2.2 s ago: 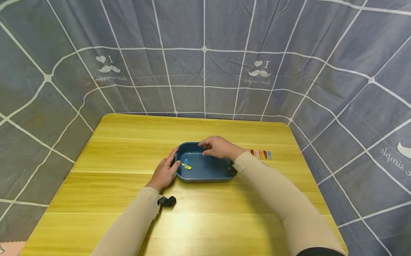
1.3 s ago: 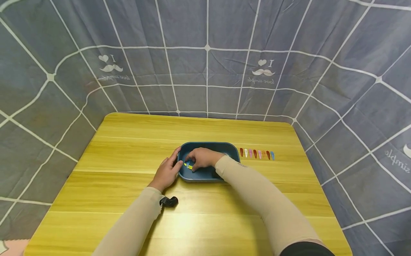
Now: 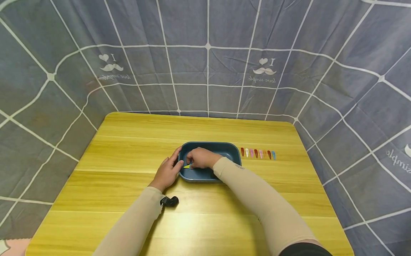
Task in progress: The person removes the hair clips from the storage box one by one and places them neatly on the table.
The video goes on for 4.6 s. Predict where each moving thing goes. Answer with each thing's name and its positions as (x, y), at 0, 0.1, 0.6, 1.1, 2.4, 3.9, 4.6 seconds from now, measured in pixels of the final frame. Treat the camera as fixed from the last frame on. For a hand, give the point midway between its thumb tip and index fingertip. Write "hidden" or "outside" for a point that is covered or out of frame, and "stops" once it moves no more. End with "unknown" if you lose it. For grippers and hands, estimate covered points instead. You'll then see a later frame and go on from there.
blue hair clip: (191, 164) (191, 164) hidden hidden hidden (282, 144) (280, 152)
right hand: (187, 167) (188, 167) (189, 166) (189, 162) (222, 136) (278, 144) (277, 151)

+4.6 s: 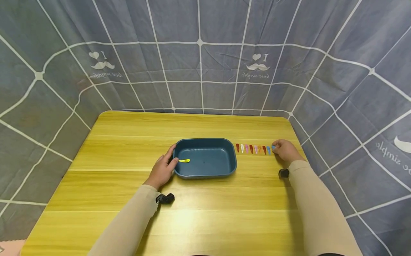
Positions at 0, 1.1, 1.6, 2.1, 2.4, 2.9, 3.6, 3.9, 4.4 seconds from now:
right hand: (272, 147) (271, 149) (271, 149) (272, 143) (254, 135) (213, 140) (190, 153) (189, 154) (185, 157)

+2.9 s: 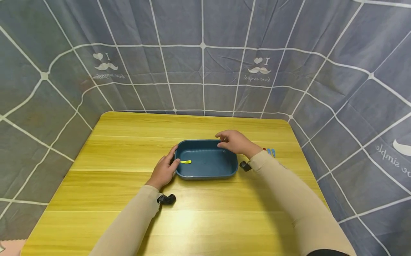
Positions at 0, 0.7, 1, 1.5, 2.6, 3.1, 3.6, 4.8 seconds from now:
yellow hair clip: (186, 162) (186, 162) (186, 162) (186, 162) (185, 162) (183, 163) (186, 163) (192, 149)
right hand: (214, 142) (192, 154) (190, 155) (186, 158) (184, 163) (183, 162) (184, 161) (188, 150)

